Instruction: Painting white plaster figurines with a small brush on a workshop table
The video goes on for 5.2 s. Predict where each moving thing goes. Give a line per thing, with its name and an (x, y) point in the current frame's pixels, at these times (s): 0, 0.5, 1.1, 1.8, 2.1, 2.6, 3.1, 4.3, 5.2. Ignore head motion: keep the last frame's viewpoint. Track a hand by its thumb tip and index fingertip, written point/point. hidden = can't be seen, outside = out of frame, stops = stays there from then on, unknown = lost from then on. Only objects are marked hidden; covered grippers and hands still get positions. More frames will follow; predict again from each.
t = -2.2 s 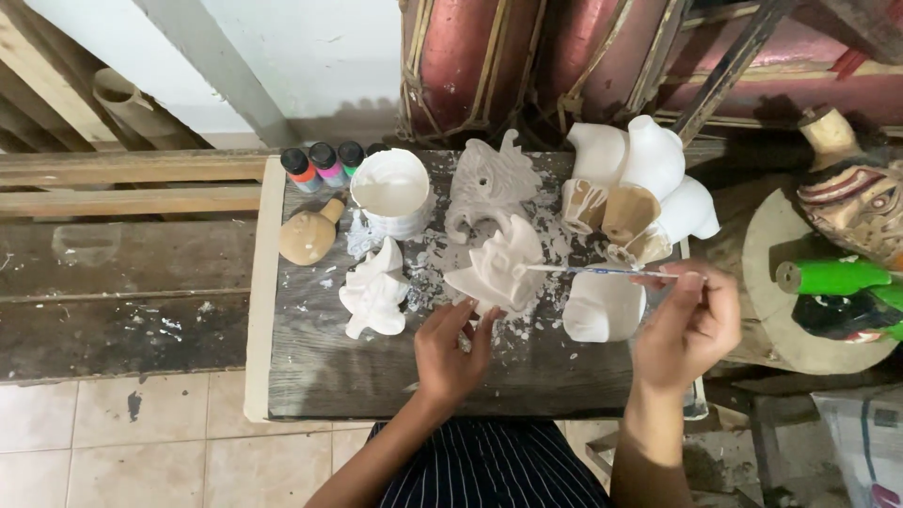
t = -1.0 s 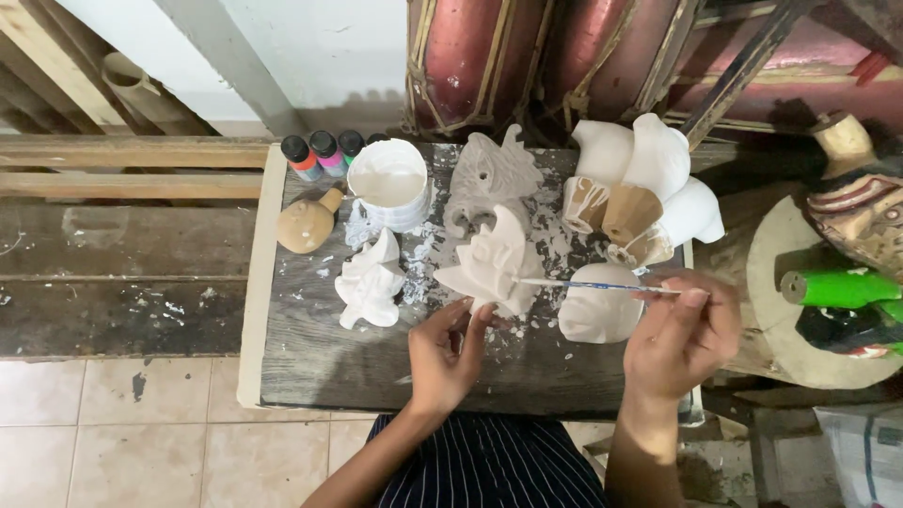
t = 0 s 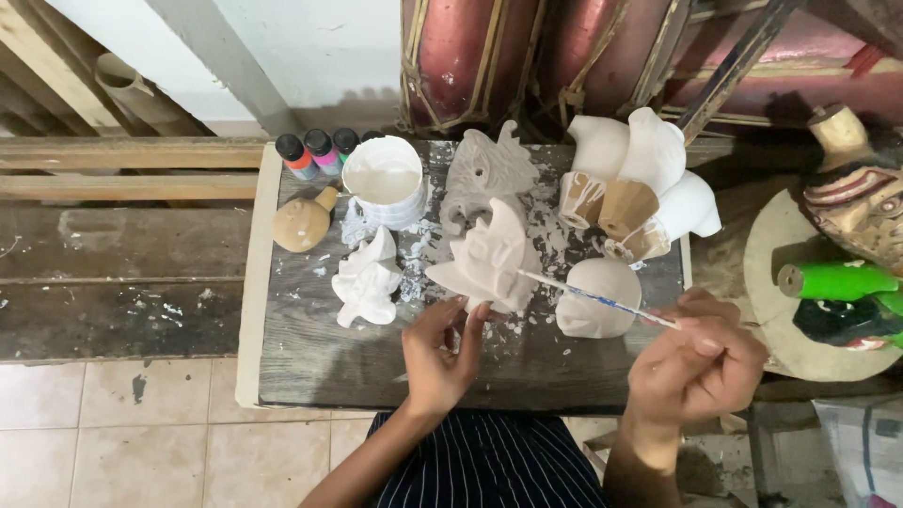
thin blue and white paintbrush: (601, 299) (598, 307) (614, 305) (609, 309) (600, 309) (617, 300) (604, 321) (608, 311) (608, 306)
left hand: (483, 308)/(492, 323) (483, 310)/(493, 315) (491, 314)/(467, 342) (487, 315)/(468, 335) (488, 316)/(468, 337) (491, 319)/(476, 333) (484, 312)/(494, 319) (485, 316)/(475, 340) (489, 317)/(473, 338)
right hand: (712, 336)/(697, 328) (711, 342)/(690, 335) (732, 345)/(711, 336) (727, 347)/(702, 339) (714, 345)/(690, 341) (733, 346)/(713, 337) (720, 357)/(697, 351) (721, 351)/(699, 345) (717, 353)/(692, 342)

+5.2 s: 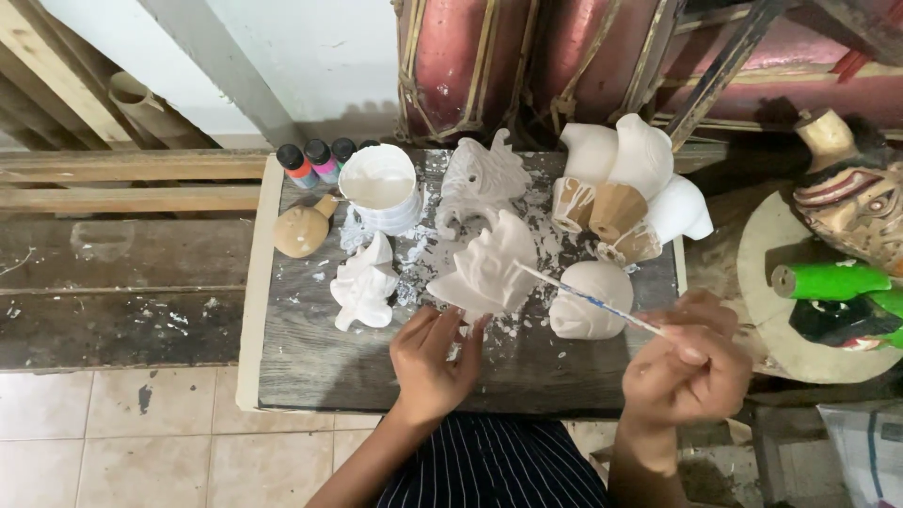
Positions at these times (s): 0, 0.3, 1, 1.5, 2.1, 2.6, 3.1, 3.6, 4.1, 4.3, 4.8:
white carved figurine head with pointed crown: (485, 268) (484, 266) (477, 263) (479, 263) (490, 267) (502, 271) (507, 274) (501, 273) (497, 272) stops
thin blue and white paintbrush: (593, 301) (591, 303) (605, 303) (603, 298) (615, 305) (631, 303) (621, 322) (611, 319) (609, 313) (624, 300) (616, 309)
left hand: (480, 315)/(464, 336) (482, 315)/(465, 329) (473, 313)/(482, 322) (476, 313)/(491, 326) (483, 320)/(494, 323) (504, 322)/(518, 329) (513, 327)/(524, 327) (507, 326)/(518, 331) (503, 326)/(508, 337) (506, 326)/(519, 331) (498, 323)/(516, 330)
right hand: (697, 343)/(674, 334) (697, 341)/(676, 336) (715, 341)/(698, 339) (713, 341)/(695, 335) (731, 338)/(710, 331) (749, 330)/(727, 326) (727, 338)/(715, 330) (721, 329)/(703, 323) (721, 324)/(705, 316) (739, 309)/(721, 309) (728, 324)/(711, 320)

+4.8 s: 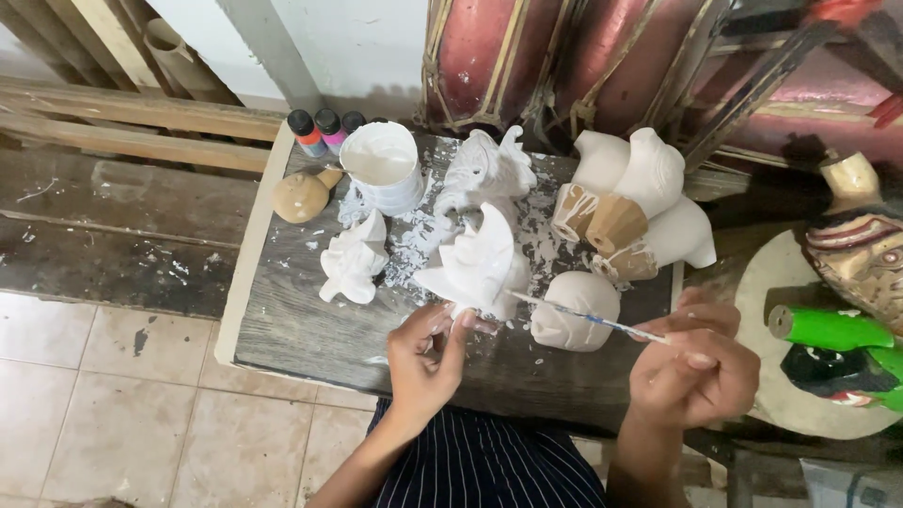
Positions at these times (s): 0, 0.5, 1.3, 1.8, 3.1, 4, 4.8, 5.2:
white carved figurine head with pointed crown: (471, 262) (459, 260) (433, 166) (452, 172) (453, 182) (450, 188) (456, 202) (459, 215)
thin blue and white paintbrush: (591, 319) (591, 290) (595, 266) (586, 217) (535, 256) (535, 272) (537, 274) (549, 264)
left hand: (470, 314)/(488, 324) (456, 315)/(465, 324) (429, 219)/(421, 248) (444, 225)/(426, 254) (441, 231)/(425, 259) (436, 241)/(418, 266) (440, 251)/(413, 280) (443, 262)/(415, 288)
right hand: (700, 350)/(685, 345) (700, 320)/(684, 312) (691, 319)/(676, 309) (684, 267)/(671, 261) (624, 309)/(610, 297) (626, 330)/(605, 320) (636, 316)/(618, 308) (644, 307)/(635, 300)

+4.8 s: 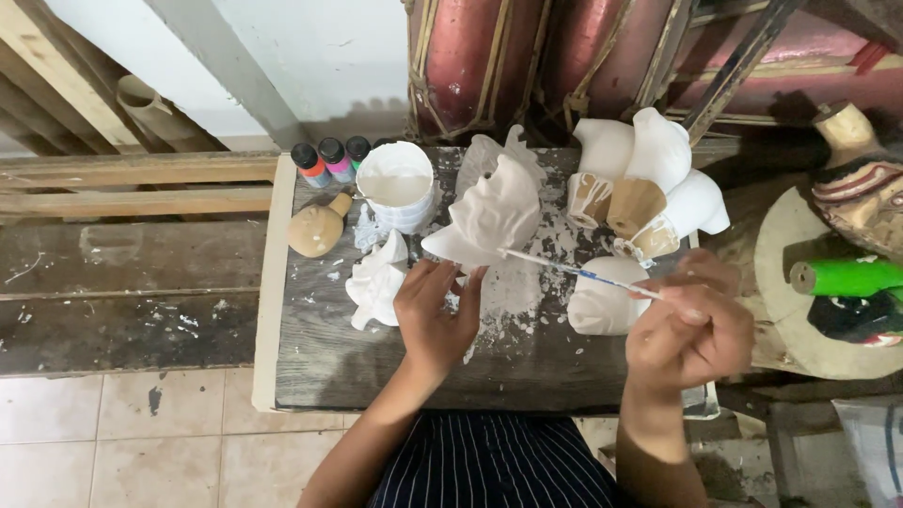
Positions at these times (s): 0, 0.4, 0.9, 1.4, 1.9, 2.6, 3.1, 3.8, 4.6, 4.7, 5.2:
white carved figurine head with pointed crown: (487, 216) (491, 228) (490, 242) (490, 250) (476, 252) (459, 259) (457, 267) (473, 270) (495, 258) (500, 257) (461, 272)
thin blue and white paintbrush: (586, 274) (593, 261) (613, 251) (595, 262) (564, 309) (556, 285) (547, 296) (595, 275) (668, 264) (668, 262) (650, 264)
left hand: (479, 267)/(458, 300) (484, 277)/(461, 308) (483, 292)/(469, 312) (483, 298)/(487, 302) (467, 297)/(461, 304) (448, 302)/(440, 305) (437, 313)/(418, 330) (451, 314)/(438, 313) (448, 257)/(444, 255) (452, 255)/(449, 253) (457, 315)/(467, 309)
right hand: (696, 300)/(675, 294) (700, 289)/(687, 283) (717, 283)/(696, 271) (692, 289)/(668, 280) (652, 354)/(626, 341) (656, 318)/(624, 311) (639, 329)/(619, 318) (686, 321)/(667, 302) (781, 312)/(752, 306) (779, 313)/(752, 306) (748, 286)/(721, 289)

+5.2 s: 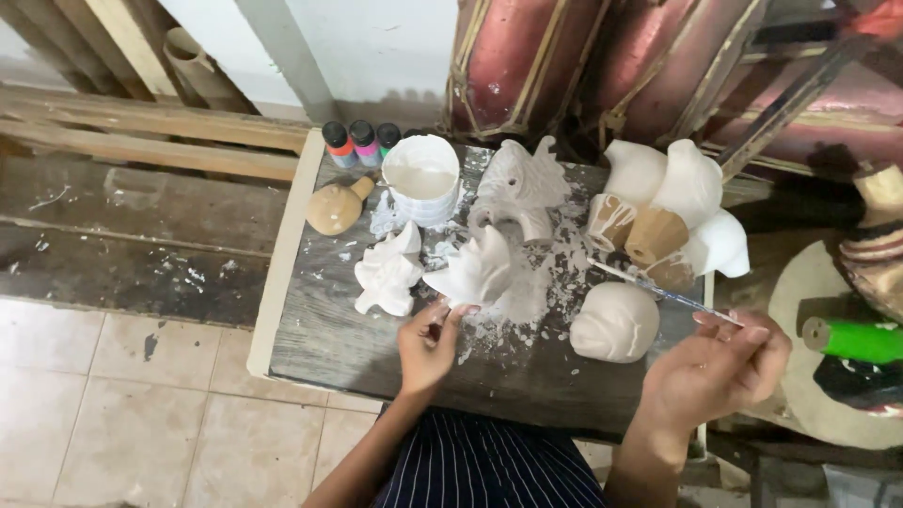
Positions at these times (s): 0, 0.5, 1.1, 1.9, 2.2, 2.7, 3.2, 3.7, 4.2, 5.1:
white carved figurine head with pointed crown: (473, 270) (365, 289) (308, 283) (304, 280) (314, 284) (341, 288) stops
thin blue and white paintbrush: (666, 294) (637, 284) (615, 287) (508, 289) (489, 294) (474, 303) (618, 318) (710, 329) (739, 329) (750, 326)
white torso figurine with tan wooden base: (679, 200) (679, 200) (679, 200) (679, 200) (679, 200) (679, 200) (679, 200) (679, 200) (690, 187) (646, 228)
left hand: (462, 312)/(472, 307) (373, 328)/(386, 326) (322, 313)/(332, 345) (327, 306)/(330, 341) (347, 313)/(356, 337) (397, 341)/(398, 360) (550, 341)/(561, 337) (665, 273)/(632, 218) (683, 244)/(648, 191) (612, 297)/(615, 237)
right hand: (763, 332)/(734, 331) (725, 309)/(703, 311) (703, 313)/(680, 309) (580, 306)/(571, 298) (562, 310)/(550, 304) (543, 321)/(533, 313) (696, 362)/(674, 349) (784, 378)/(767, 369) (806, 373)/(790, 371) (805, 357)/(784, 354)

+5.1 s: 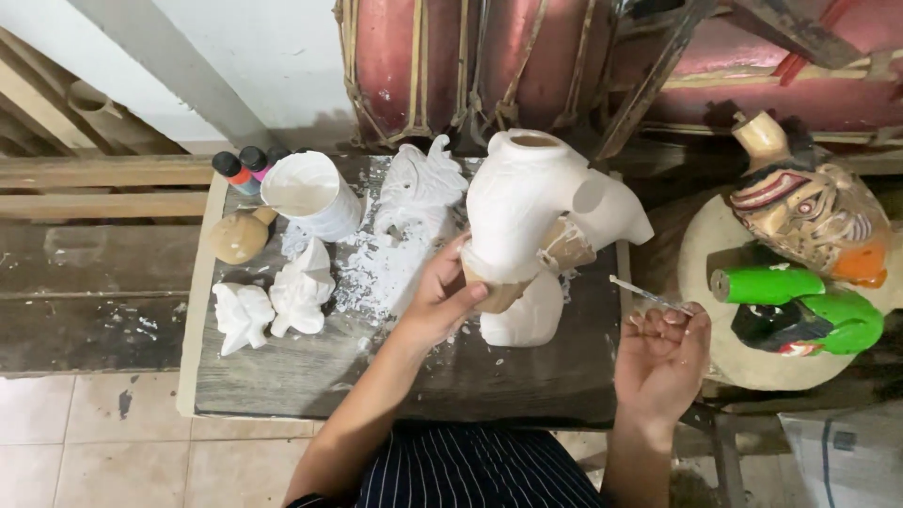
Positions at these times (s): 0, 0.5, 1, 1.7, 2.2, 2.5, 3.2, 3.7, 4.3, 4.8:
thin blue and white paintbrush: (652, 296) (640, 299) (631, 300) (622, 295) (620, 293) (618, 294) (618, 292) (704, 320) (673, 308) (672, 306)
white torso figurine with tan wooden base: (515, 214) (463, 272) (422, 285) (435, 276) (420, 272) (425, 271) (518, 232) (648, 286) (639, 293) (625, 291)
left hand: (492, 288)/(494, 227) (413, 317)/(496, 281) (348, 304)/(449, 311) (445, 323)/(435, 241) (453, 291)/(436, 248) (458, 297)/(425, 247) (551, 248)/(504, 215) (678, 315)/(614, 237) (665, 328)/(601, 246) (634, 334)/(602, 269)
right hand: (704, 319)/(685, 319) (691, 319)/(677, 316) (682, 317)/(670, 314) (678, 310)/(660, 317) (672, 311)/(659, 314) (671, 311)/(658, 313) (679, 314)/(663, 306) (771, 366)/(755, 352) (738, 348)/(722, 337) (739, 345)/(723, 333)

